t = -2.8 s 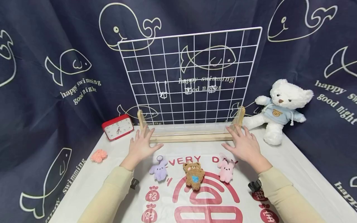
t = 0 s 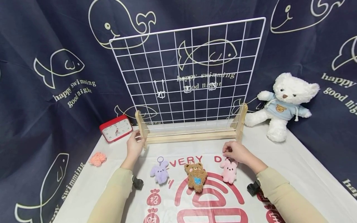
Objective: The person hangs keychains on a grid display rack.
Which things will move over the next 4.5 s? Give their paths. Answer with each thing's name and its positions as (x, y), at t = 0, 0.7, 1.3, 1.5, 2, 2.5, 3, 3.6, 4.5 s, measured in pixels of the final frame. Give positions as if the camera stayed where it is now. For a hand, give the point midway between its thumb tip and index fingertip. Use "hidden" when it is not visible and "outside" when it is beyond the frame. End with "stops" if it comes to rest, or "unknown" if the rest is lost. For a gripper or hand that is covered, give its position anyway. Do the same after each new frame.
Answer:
pink plush bunny keychain: (229, 172) (229, 172) (229, 171) (230, 172) (229, 168) (224, 158) (220, 145) (217, 129) (215, 111)
right hand: (227, 154) (228, 152) (227, 150) (227, 149) (226, 144) (225, 138) (223, 127) (222, 110) (221, 88)

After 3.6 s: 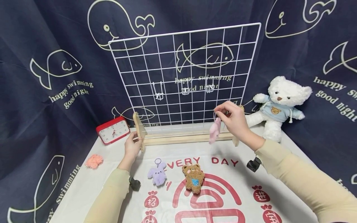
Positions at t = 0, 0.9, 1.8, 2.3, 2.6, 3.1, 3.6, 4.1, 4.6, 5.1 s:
pink plush bunny keychain: (215, 130) (212, 113) (210, 109) stops
right hand: (220, 111) (218, 90) (217, 83) (216, 84) (215, 84) (217, 83) (222, 92) (211, 113) (197, 138) (194, 157)

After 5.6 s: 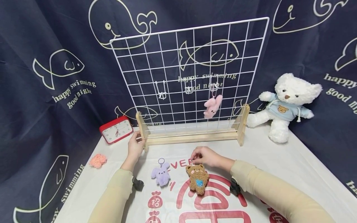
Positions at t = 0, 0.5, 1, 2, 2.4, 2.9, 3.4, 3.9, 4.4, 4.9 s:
brown plush bear keychain: (198, 178) (198, 178) (198, 179) (198, 178) (199, 177) (199, 169) (196, 160) (191, 147) (189, 136) (189, 129)
right hand: (195, 162) (195, 162) (195, 160) (195, 155) (196, 153) (195, 145) (194, 139) (192, 132) (190, 122) (190, 112)

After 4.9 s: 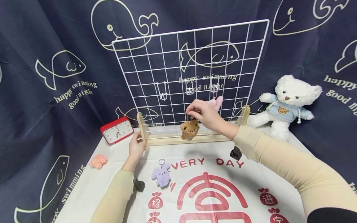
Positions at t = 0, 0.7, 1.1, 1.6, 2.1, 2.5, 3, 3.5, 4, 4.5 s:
brown plush bear keychain: (190, 129) (191, 119) (190, 116) (191, 111) stops
right hand: (191, 113) (193, 99) (192, 94) (193, 88) (192, 88) (193, 86) (193, 86) (194, 87) (193, 101) (186, 121)

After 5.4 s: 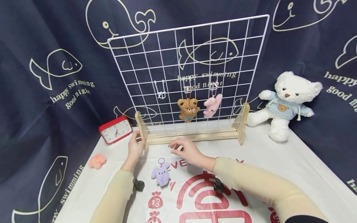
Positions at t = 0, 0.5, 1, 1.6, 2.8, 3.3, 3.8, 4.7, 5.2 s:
purple plush bunny keychain: (162, 175) (162, 175) (162, 175) (161, 176) (162, 175) (163, 169) (165, 153) (163, 140) (160, 133)
right hand: (173, 150) (168, 156) (165, 158) (164, 161) (164, 157) (164, 152) (166, 142) (166, 124) (164, 116)

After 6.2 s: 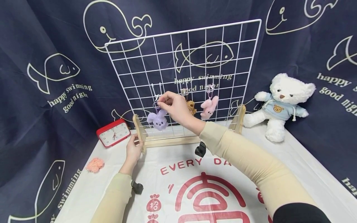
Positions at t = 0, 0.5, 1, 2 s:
right hand: (161, 103) (161, 100) (162, 99) (163, 95)

